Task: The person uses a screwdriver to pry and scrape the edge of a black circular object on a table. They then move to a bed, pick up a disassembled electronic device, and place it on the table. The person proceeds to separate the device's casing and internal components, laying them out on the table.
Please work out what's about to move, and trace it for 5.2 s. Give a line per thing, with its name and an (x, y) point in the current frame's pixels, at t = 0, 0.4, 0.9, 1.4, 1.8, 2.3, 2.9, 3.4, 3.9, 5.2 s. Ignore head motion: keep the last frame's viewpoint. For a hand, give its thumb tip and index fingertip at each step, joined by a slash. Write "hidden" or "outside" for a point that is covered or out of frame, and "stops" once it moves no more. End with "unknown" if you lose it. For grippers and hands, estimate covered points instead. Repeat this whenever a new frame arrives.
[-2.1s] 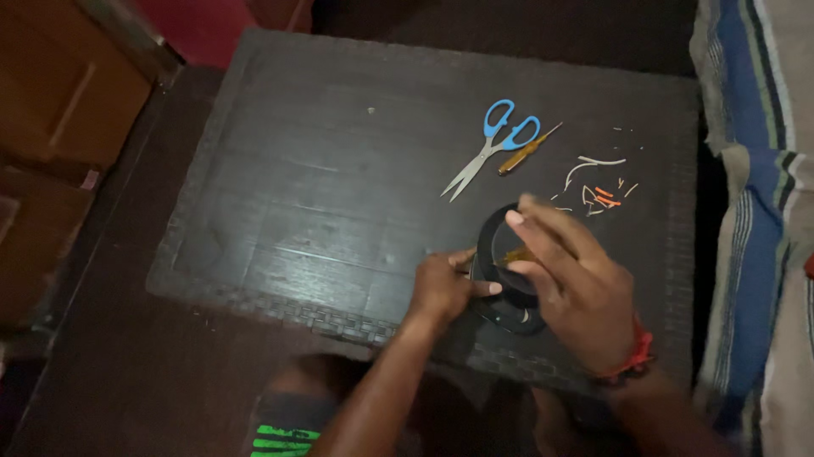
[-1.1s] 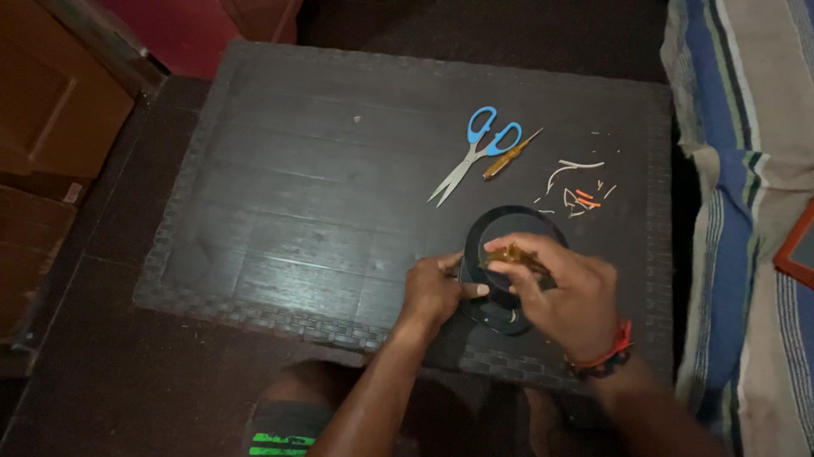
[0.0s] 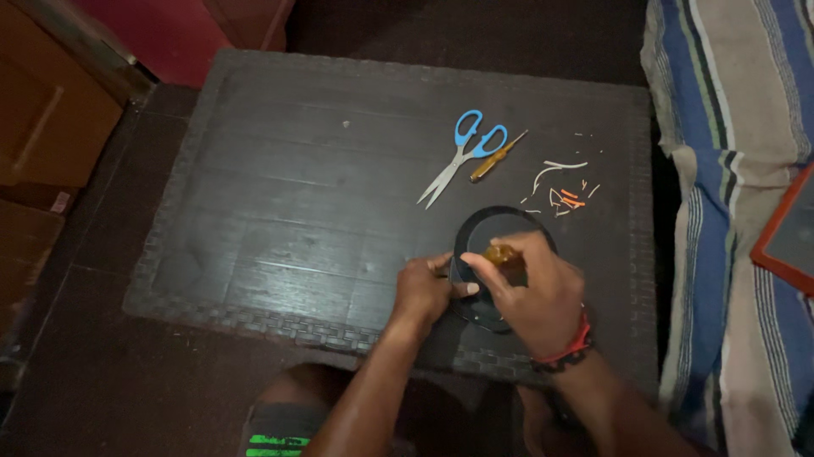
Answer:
round black and beige extension reel: (501, 265) (503, 266) (506, 267) (506, 265) (507, 266) (506, 264) (508, 263) (504, 266) (506, 267) (518, 264)
long yellow screwdriver: (500, 256) (493, 247) (501, 252) (491, 258) (501, 252) (500, 247) (494, 261) (507, 258) (500, 255) (638, 222)
right hand: (467, 257)/(501, 240) (473, 255)/(484, 235) (488, 246)/(508, 211) (494, 258)/(487, 235) (495, 256)/(499, 230) (476, 249)/(508, 228) (489, 257)/(482, 244) (473, 259)/(503, 218) (492, 252)/(496, 240) (676, 210)/(673, 195)

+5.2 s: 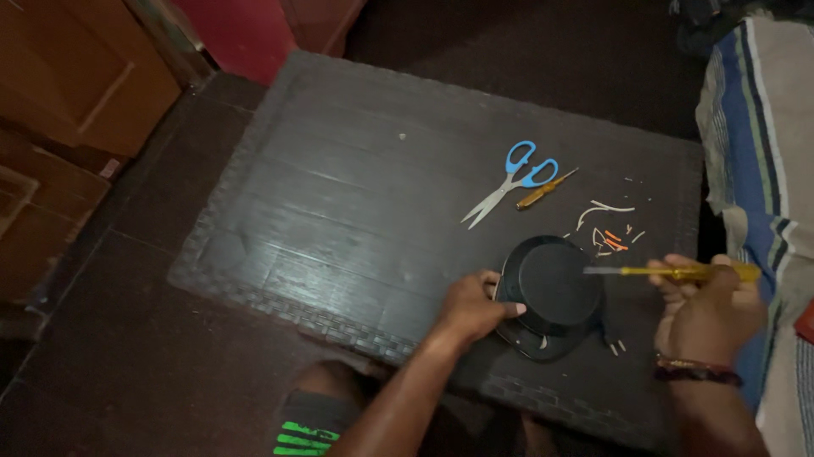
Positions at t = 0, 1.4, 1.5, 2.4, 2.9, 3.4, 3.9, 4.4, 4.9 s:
round black and beige extension reel: (549, 294) (520, 267) (519, 264) (528, 260) (518, 256) stops
long yellow screwdriver: (680, 272) (658, 184) (650, 179) (625, 241) (543, 332) (544, 282) (532, 290) (536, 292) (545, 287)
left hand: (521, 310)/(508, 286) (462, 260)/(449, 237) (462, 264)/(452, 242) (473, 257)/(449, 239) (521, 299)/(520, 301) (498, 286)/(501, 289) (469, 272)/(450, 261) (477, 283)/(452, 264) (483, 277)/(459, 262)
right hand: (722, 265)/(719, 251) (640, 192)/(658, 178) (632, 186)/(645, 176) (596, 247)/(593, 245) (532, 301)/(523, 303) (512, 289)/(508, 287) (508, 290)/(511, 281) (515, 292)/(518, 285) (516, 290)/(520, 285)

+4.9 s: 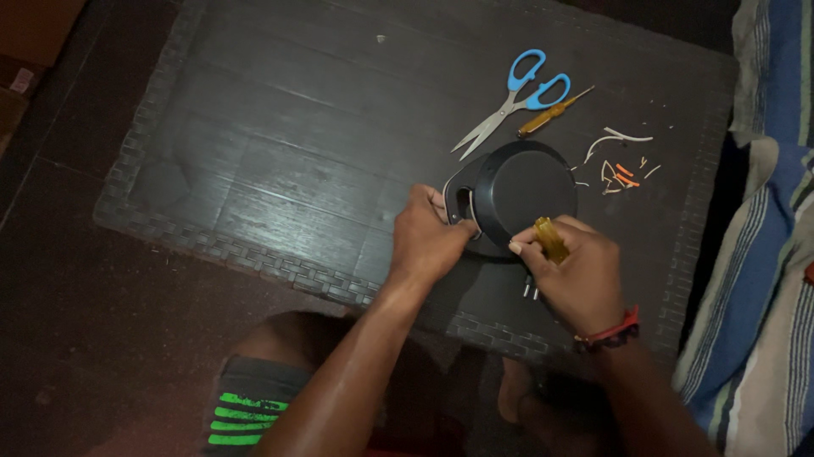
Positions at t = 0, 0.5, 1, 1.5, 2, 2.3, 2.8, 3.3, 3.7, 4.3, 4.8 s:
round black and beige extension reel: (515, 199) (513, 199) (517, 210) (520, 222) (520, 224) (521, 224) (521, 225) (525, 222) (518, 222) (518, 225) (521, 229)
long yellow screwdriver: (549, 240) (551, 227) (584, 225) (578, 246) (558, 251) (546, 252) (552, 272) (552, 285) (553, 281) (556, 275) (539, 304)
left hand: (475, 224)/(446, 206) (475, 229)/(448, 204) (480, 254)/(446, 208) (476, 257)/(461, 199) (474, 260)/(448, 189) (473, 261)/(448, 188) (473, 261)/(450, 189) (476, 262)/(451, 192) (474, 264)/(455, 204) stops
right hand: (515, 243)/(519, 237) (531, 231)/(526, 219) (582, 222)/(584, 185) (569, 237)/(592, 188) (542, 246)/(565, 198) (524, 254)/(538, 210) (515, 264)/(558, 246) (528, 294)/(533, 259) (516, 284)/(528, 244) (528, 284)/(548, 259) (541, 291)/(519, 255)

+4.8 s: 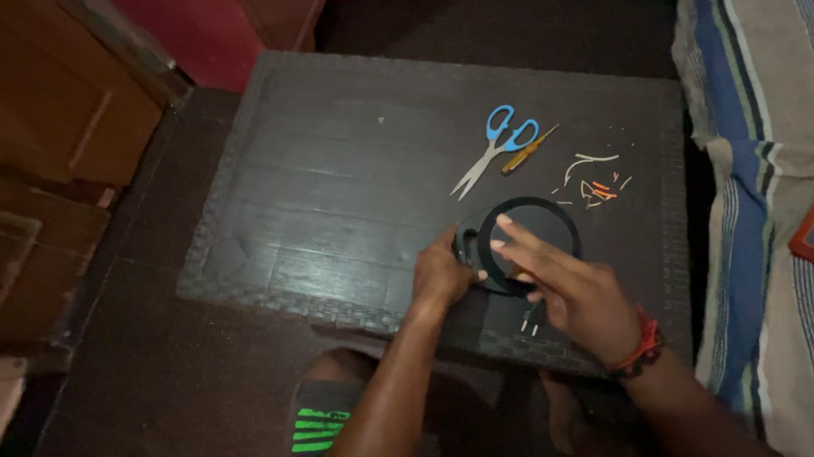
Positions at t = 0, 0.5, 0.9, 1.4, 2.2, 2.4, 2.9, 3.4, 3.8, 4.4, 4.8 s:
long yellow screwdriver: (523, 274) (534, 268) (525, 266) (536, 265) (532, 262) (535, 263) (523, 263) (536, 265) (526, 260) (530, 268) (568, 272)
left hand: (486, 277)/(464, 232) (486, 276)/(461, 229) (487, 275)/(465, 229) (485, 274)/(458, 231) (484, 274)/(456, 227) (484, 274)/(453, 222) (487, 276)/(456, 224) (486, 273)/(456, 223) (487, 273)/(463, 225) (485, 270)/(459, 230) (490, 257)/(471, 227)
right hand: (524, 267)/(499, 239) (500, 270)/(534, 260) (524, 271)/(508, 237) (506, 262)/(539, 253) (506, 260)/(541, 257) (504, 259)/(530, 242) (533, 275)/(513, 248) (507, 260)/(543, 258) (518, 264)/(518, 232) (500, 261)/(535, 264) (534, 278)/(560, 264)

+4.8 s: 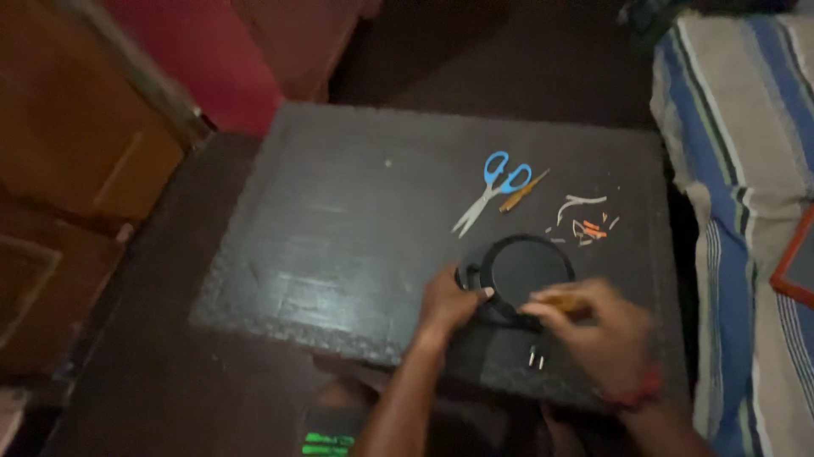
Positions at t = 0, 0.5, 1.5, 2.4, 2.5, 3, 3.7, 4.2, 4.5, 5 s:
round black and beige extension reel: (520, 281) (518, 297) outside outside outside outside outside stops
long yellow screwdriver: (562, 305) (648, 298) (588, 316) stops
left hand: (491, 294)/(473, 265) (482, 271)/(482, 283) outside outside outside outside outside outside outside outside
right hand: (532, 310)/(555, 298) (645, 292)/(650, 291) outside outside outside outside outside outside outside outside

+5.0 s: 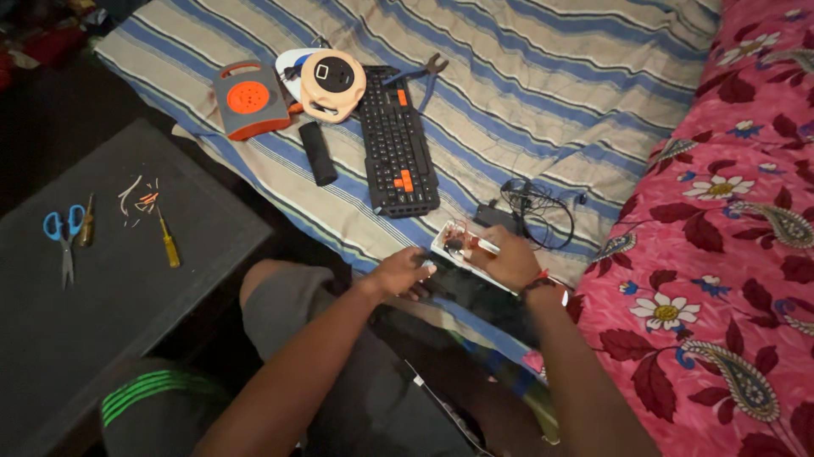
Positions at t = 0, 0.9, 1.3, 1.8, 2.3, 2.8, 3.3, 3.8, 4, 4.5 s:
black rectangular casing cover: (477, 293) (431, 299) (428, 306) (426, 313) (420, 308) (409, 303) (392, 306) (363, 300) (277, 288) (2, 389)
opened white and orange power strip: (497, 263) (496, 283) (496, 283) (496, 283) (496, 283) (496, 283) (490, 296) (494, 291) (472, 276) (240, 240)
small black adapter box: (496, 218) (489, 224) (515, 243) (508, 235) (511, 231) (547, 243) (494, 273) (494, 288) (474, 276) (241, 243)
left hand: (430, 270)/(427, 258) (400, 240)/(400, 260) (400, 242)/(399, 260) (391, 246)/(397, 260) (389, 246)/(390, 262) (380, 249)/(384, 256) (371, 255)/(373, 264) (361, 247)/(359, 257) (297, 240)/(302, 252) (28, 389)/(46, 388)
right hand: (466, 257)/(478, 241) (495, 240)/(494, 213) (511, 241)/(531, 210) (505, 246)/(528, 235) (508, 243)/(530, 246) (557, 249)/(544, 233) (480, 296)/(500, 270) (488, 312)/(499, 278) (470, 298)/(477, 265) (248, 264)/(237, 232)

